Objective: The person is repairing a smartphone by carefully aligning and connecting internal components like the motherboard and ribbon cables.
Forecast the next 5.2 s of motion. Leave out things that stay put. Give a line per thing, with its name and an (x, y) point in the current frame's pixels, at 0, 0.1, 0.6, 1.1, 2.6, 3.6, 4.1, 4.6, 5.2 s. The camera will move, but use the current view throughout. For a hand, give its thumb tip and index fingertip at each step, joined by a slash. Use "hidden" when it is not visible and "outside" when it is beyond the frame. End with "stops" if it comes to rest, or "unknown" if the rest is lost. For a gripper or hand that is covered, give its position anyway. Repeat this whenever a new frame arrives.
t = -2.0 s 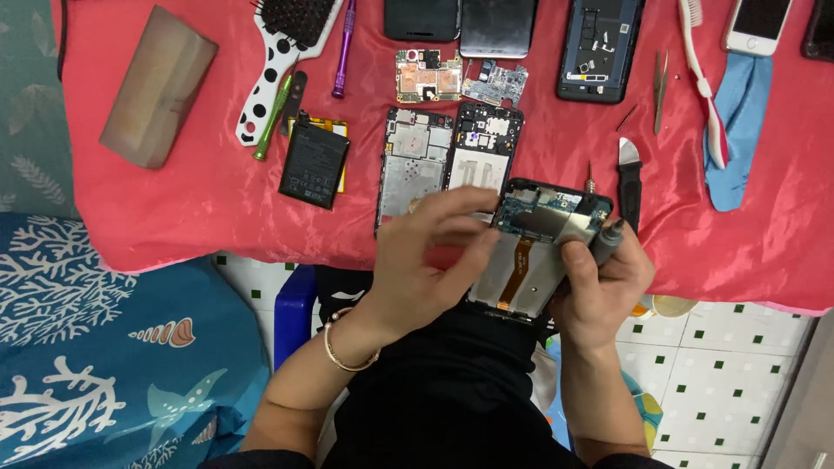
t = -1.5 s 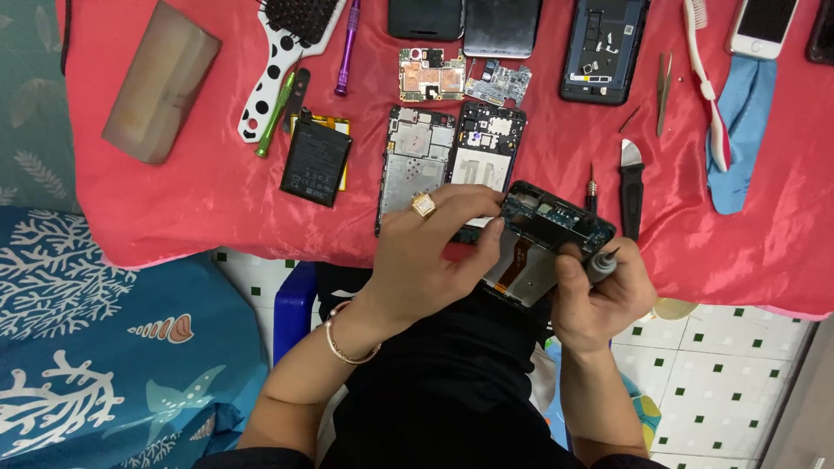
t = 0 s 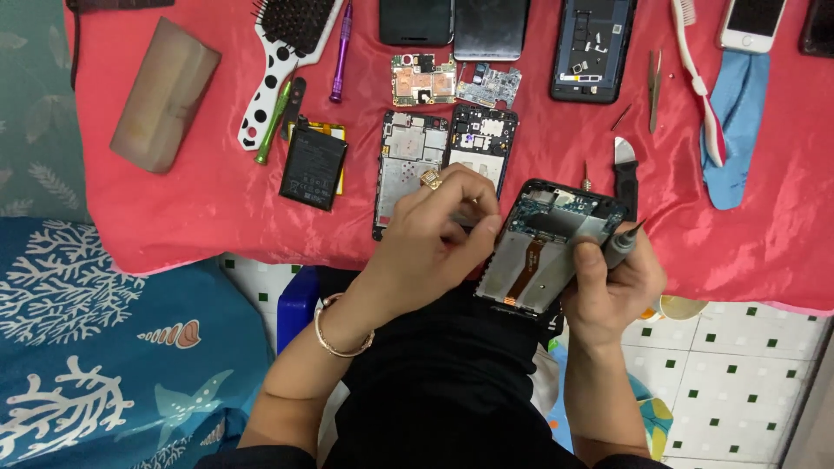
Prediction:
grey precision screwdriver: (620, 246) (622, 249) (604, 272) (598, 283) (627, 257) (599, 285) (593, 270) (618, 266) (603, 281)
left hand: (495, 222)/(489, 218) (497, 221)/(494, 213) (509, 223)/(505, 220) (502, 226)/(499, 224) (497, 221)/(492, 214) (501, 226)/(498, 229) (496, 208)/(490, 208) (519, 220)/(516, 212) (514, 221)/(509, 225)
right hand: (598, 244)/(594, 244) (596, 249)/(596, 249) (569, 253)/(584, 257) (578, 264)/(586, 260) (596, 250)/(598, 249) (578, 264)/(588, 260) (576, 252)/(584, 251) (590, 254)/(599, 251) (589, 262)/(592, 256)

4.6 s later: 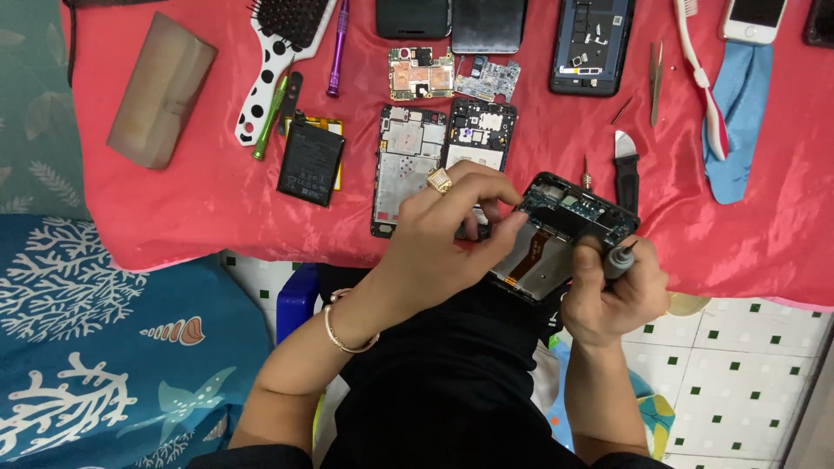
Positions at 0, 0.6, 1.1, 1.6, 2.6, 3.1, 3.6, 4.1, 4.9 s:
phone chassis with orange ribbon cable: (554, 240) (551, 242) (549, 240) (552, 244) (536, 242) (548, 242) (559, 233) (554, 226) (560, 186)
blue motherboard with metal shields: (573, 215) (567, 225) (564, 221) (572, 216) (547, 204) (560, 214) (575, 202) (572, 186) (503, 154)
grey precision screwdriver: (619, 261) (603, 276) (595, 275) (618, 259) (603, 234) (585, 241) (594, 232) (594, 222) (609, 177)
left hand: (518, 213)/(514, 205) (512, 214)/(508, 219) (511, 215)/(508, 212) (500, 196)/(496, 196) (550, 235)/(562, 172) (562, 216)/(581, 190) (585, 198)/(601, 178) (567, 203)/(563, 165) (506, 154)/(495, 101)
right hand: (590, 248)/(600, 246) (589, 256)/(593, 250) (580, 251)/(591, 249) (595, 248)/(603, 263) (578, 238)/(578, 229) (566, 239)/(575, 226) (578, 227)/(593, 210) (582, 219)/(593, 200) (592, 171)/(595, 169)

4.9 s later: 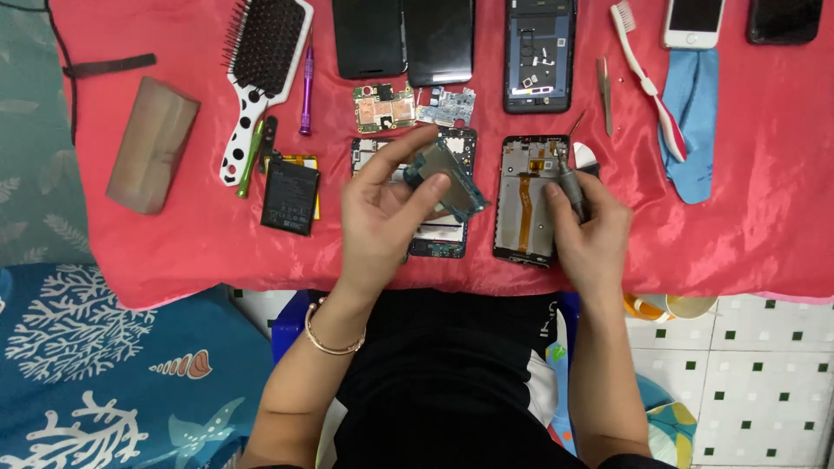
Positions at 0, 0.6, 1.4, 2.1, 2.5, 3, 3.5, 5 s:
blue motherboard with metal shields: (446, 179) (406, 207) (357, 231) (379, 402) (378, 446) (367, 451) (375, 447) (372, 462)
grey precision screwdriver: (571, 188) (618, 176) (621, 170) stops
metal tweezers: (606, 95) (606, 95) (601, 85) (533, 319) (472, 418) (464, 399) stops
left hand: (447, 179)/(434, 131) (396, 203)/(387, 172) (338, 235)/(335, 209) (373, 415)/(357, 370) (398, 457)/(364, 423) (381, 462)/(362, 442) (382, 454)/(362, 441) (391, 468)/(370, 459)
right hand: (550, 184)/(554, 181) (600, 173)/(612, 172) (604, 101)/(616, 99) (514, 375)/(507, 326) (438, 466)/(432, 448) (440, 436)/(441, 423) (434, 443)/(434, 434) (440, 446)/(440, 436)

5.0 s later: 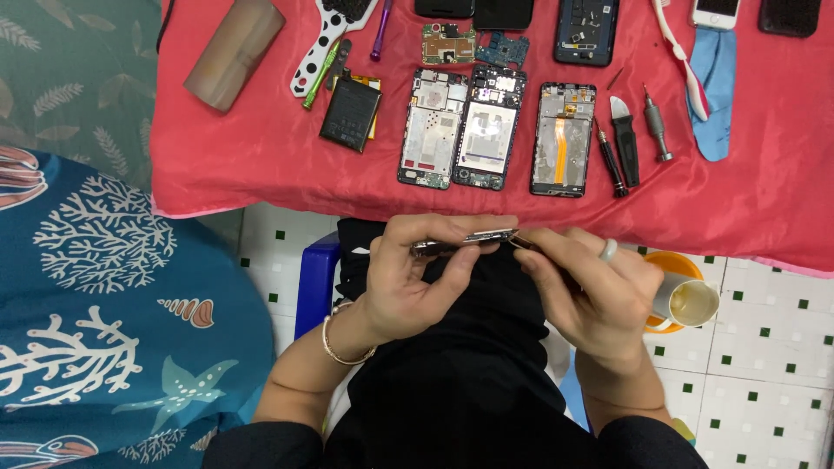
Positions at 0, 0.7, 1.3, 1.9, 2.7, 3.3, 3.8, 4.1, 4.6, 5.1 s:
blue motherboard with metal shields: (463, 241) (463, 243) (463, 242) (455, 215) (441, 217) (440, 197) (482, 126) (510, 104) (533, 96) (550, 52)
metal tweezers: (528, 245) (528, 249) (527, 245) (524, 228) (517, 232) (637, 138) (707, 84) (731, 78) (737, 77) (733, 92)
left hand: (479, 249)/(462, 234) (477, 253)/(460, 238) (482, 250)/(466, 235) (464, 215)/(457, 190) (452, 220)/(436, 189) (453, 199)/(456, 181) (485, 125)/(489, 111) (517, 108)/(521, 93) (534, 99)/(529, 82) (551, 39)/(555, 32)
right hand: (522, 244)/(521, 240) (525, 248)/(524, 244) (520, 243)/(519, 243) (509, 220)/(501, 225) (514, 227)/(506, 232) (637, 154)/(617, 170) (705, 84)/(694, 93) (725, 70)/(717, 85) (739, 81)/(749, 64) (728, 93)/(733, 79)

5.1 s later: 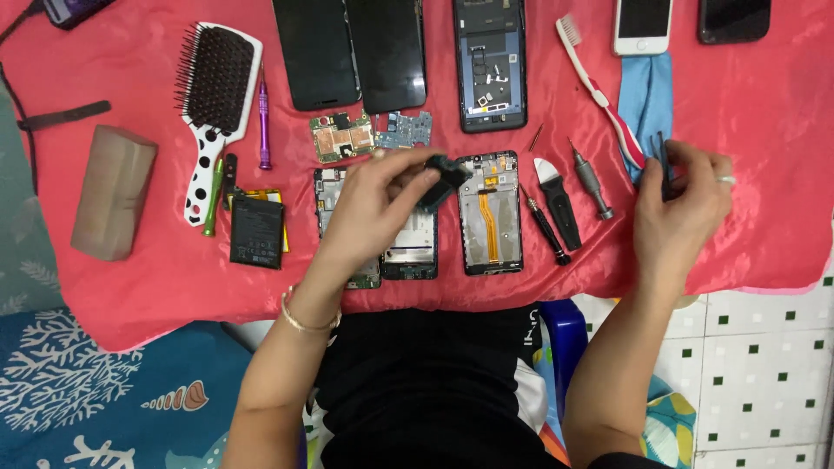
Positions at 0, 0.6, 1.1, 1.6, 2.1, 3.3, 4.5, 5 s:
blue motherboard with metal shields: (440, 181) (494, 137) (479, 125) (474, 125) (483, 123) (470, 143) (473, 223) (483, 228)
left hand: (435, 174)/(443, 153) (495, 132)/(505, 115) (480, 117)/(484, 89) (429, 151)/(429, 123) (486, 147)/(467, 100) (464, 140)/(482, 126) (458, 228)/(473, 228) (460, 223)/(472, 225)
right hand: (659, 163)/(662, 148) (655, 167)/(661, 150) (660, 165)/(664, 150) (660, 162)/(659, 147) (663, 158)/(666, 148) (664, 158)/(665, 148) (485, 229)/(486, 227) (492, 228)/(488, 225)

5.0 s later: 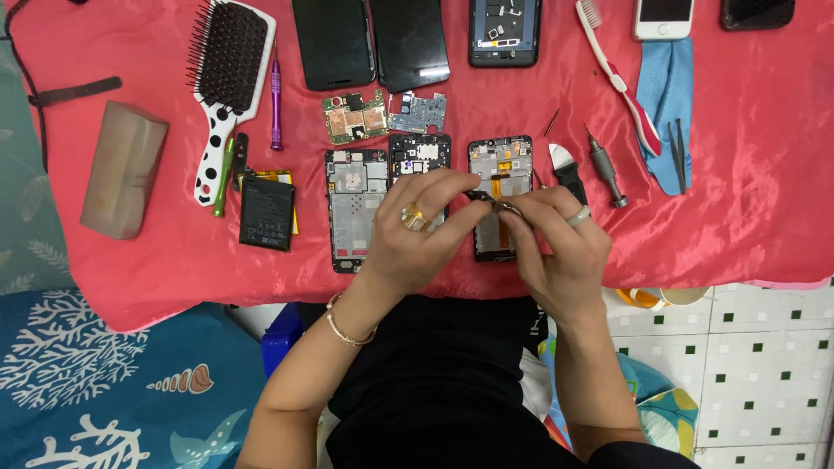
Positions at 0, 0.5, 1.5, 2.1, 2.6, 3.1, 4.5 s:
blue motherboard with metal shields: (500, 203) (511, 200) (519, 195) (533, 182) (522, 182) (521, 184) (528, 196)
left hand: (476, 199)/(489, 200) (495, 199)/(497, 196) (498, 192)/(500, 183) (503, 181)/(501, 175) (485, 163)/(489, 157) (520, 31)/(510, 29) (491, 210)/(500, 172)
right hand: (508, 206)/(504, 203) (517, 203)/(516, 203) (512, 199)/(514, 199) (524, 181)/(524, 184) (537, 169)/(531, 182) (532, 173)/(532, 186) (551, 196)/(547, 190)

